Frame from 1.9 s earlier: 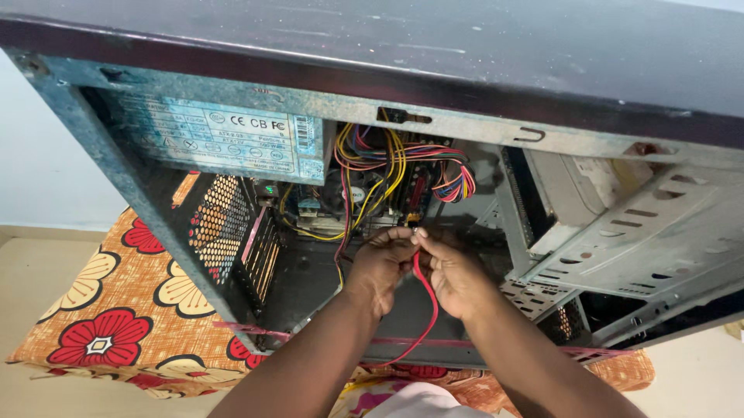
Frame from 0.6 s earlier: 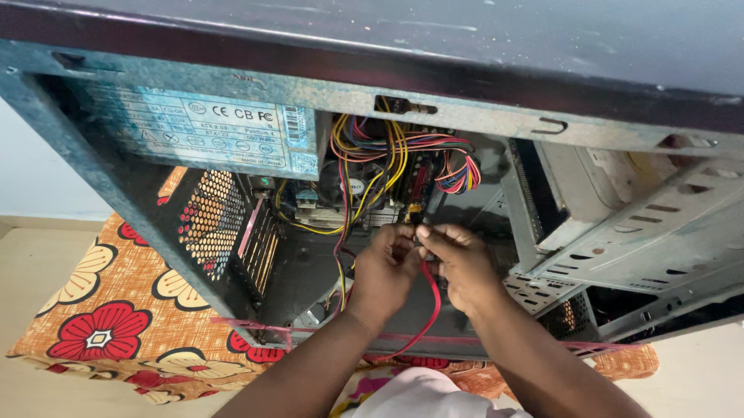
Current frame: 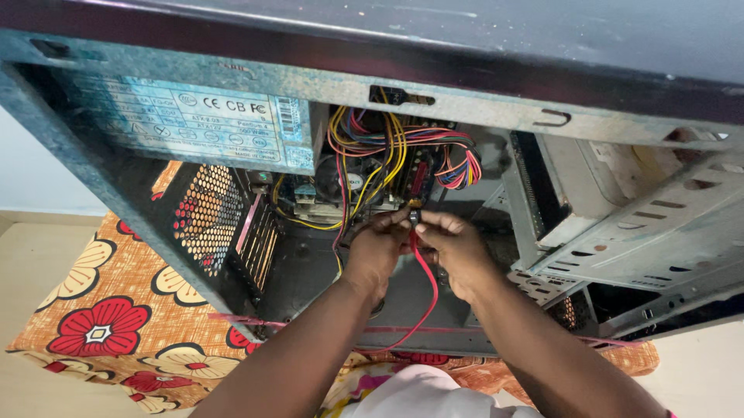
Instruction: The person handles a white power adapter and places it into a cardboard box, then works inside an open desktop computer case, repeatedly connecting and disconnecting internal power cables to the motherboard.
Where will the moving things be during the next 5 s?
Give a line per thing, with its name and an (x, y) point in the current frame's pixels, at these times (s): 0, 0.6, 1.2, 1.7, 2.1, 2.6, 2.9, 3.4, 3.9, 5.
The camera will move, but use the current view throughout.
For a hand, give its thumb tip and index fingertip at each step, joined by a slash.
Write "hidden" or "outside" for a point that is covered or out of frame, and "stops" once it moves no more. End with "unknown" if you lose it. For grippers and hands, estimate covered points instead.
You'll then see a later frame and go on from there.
red SATA cable with black plug: (435, 290) (432, 289) (429, 287) (427, 286) (424, 285) (426, 284) (427, 284) (427, 285) (427, 283) (427, 278)

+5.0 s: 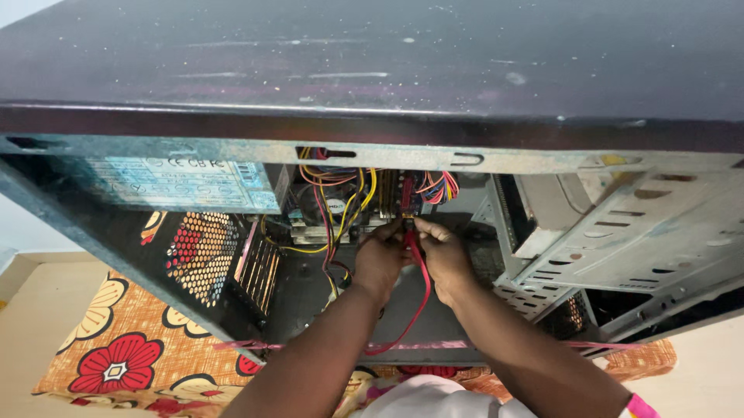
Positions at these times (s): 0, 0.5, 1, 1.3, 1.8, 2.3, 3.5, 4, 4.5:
red SATA cable with black plug: (427, 287) (427, 289) (428, 289) (427, 292) (431, 291) (428, 293) (438, 332) (423, 360) (451, 409)
left hand: (403, 236)/(410, 222) (405, 237)/(408, 222) (405, 239)/(413, 235) (405, 238)/(412, 231) (407, 243)/(412, 231) (409, 241)/(412, 231) (417, 299)/(411, 263) (412, 330)/(410, 286) (430, 397)/(437, 341)
right hand: (421, 232)/(411, 223) (418, 234)/(411, 224) (417, 236)/(408, 224) (416, 238)/(409, 225) (418, 240)/(410, 227) (420, 238)/(411, 228) (433, 289)/(422, 260) (428, 317)/(432, 291) (481, 372)/(478, 327)

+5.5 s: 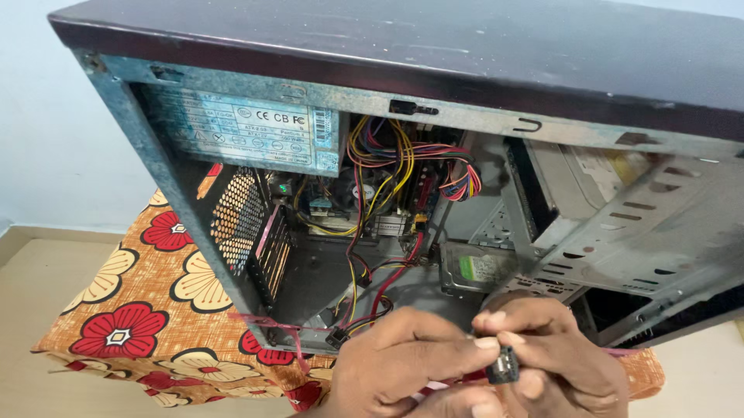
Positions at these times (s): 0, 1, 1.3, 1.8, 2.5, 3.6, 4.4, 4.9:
red SATA cable with black plug: (386, 284) (384, 298) (373, 286) (387, 282) (385, 291) (388, 289) (386, 300) (391, 286)
left hand: (479, 390)/(486, 354) (513, 396)/(508, 389) (480, 377)/(478, 326) (471, 368)/(472, 321) (473, 398)/(489, 363) (500, 388)/(513, 358) (487, 384)/(490, 364) (486, 383)/(485, 344)
right hand: (522, 386)/(514, 354) (589, 415)/(546, 391) (507, 372)/(500, 324) (520, 339)/(513, 310) (547, 393)/(532, 357) (548, 376)/(528, 329) (568, 410)/(554, 404) (546, 357)/(522, 363)

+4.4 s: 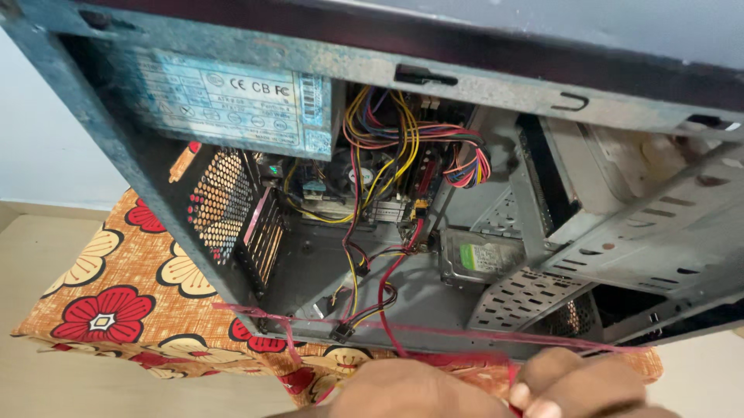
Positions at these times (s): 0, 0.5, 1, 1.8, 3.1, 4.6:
red SATA cable with black plug: (382, 302) (388, 286) (448, 391) (423, 294) (430, 290) (429, 290)
left hand: (491, 401)/(496, 379) (491, 401)/(491, 359) (467, 328)/(473, 289) (417, 243)/(419, 231) (415, 229)/(417, 225) (412, 227)/(414, 222)
right hand: outside/(558, 415) (550, 363)/(523, 367) (488, 328)/(494, 293) (431, 245)/(427, 235) (423, 227)/(418, 221) (424, 230)/(417, 219)

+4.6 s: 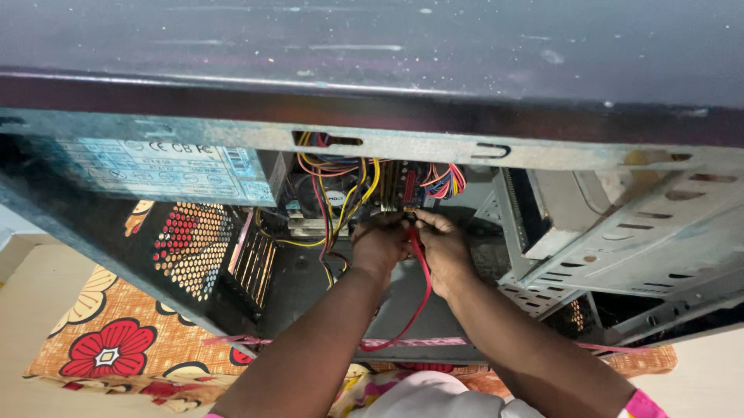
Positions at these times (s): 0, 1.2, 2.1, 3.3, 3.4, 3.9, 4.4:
red SATA cable with black plug: (428, 288) (428, 283) (424, 281) (425, 296) (426, 294) (442, 309) (438, 365)
left hand: (406, 223)/(409, 217) (411, 220)/(407, 213) (405, 230)/(413, 222) (411, 235)/(414, 225) (413, 232)/(415, 222) (425, 259)/(423, 234) (431, 348)/(424, 312)
right hand: (419, 225)/(412, 214) (420, 220)/(412, 215) (420, 229)/(410, 216) (424, 233)/(417, 219) (425, 234)/(420, 220) (440, 252)/(439, 231) (468, 335)/(481, 294)

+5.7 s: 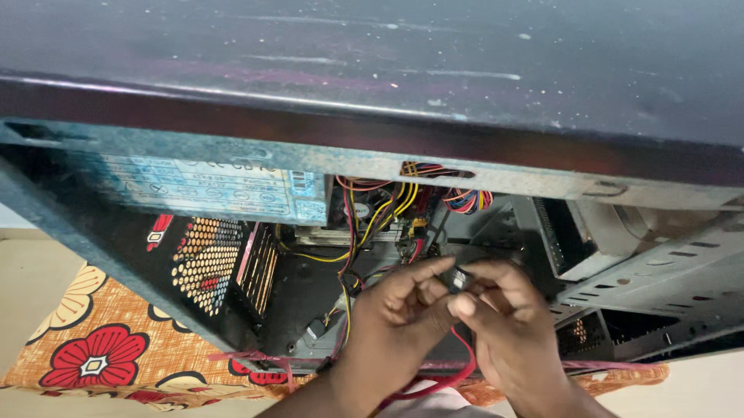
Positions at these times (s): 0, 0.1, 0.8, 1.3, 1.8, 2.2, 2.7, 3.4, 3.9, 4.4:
red SATA cable with black plug: (471, 360) (467, 352) (441, 332) (445, 334) (451, 331) (438, 315) (429, 305) (429, 307) (429, 302) (433, 302)
left hand: (455, 309)/(452, 264) (452, 300)/(449, 262) (437, 286)/(430, 263) (434, 288)/(429, 260) (430, 277)/(425, 252) (414, 252)/(417, 237) (407, 242)/(411, 228) (411, 245)/(414, 235) (409, 240)/(408, 227) (411, 241)/(411, 226)
right hand: (462, 304)/(468, 274) (455, 288)/(462, 265) (437, 272)/(438, 263) (444, 277)/(437, 264) (444, 272)/(435, 252) (431, 248)/(434, 240) (422, 244)/(420, 233) (423, 247)/(420, 238) (425, 243)/(422, 232) (425, 240)/(422, 230)

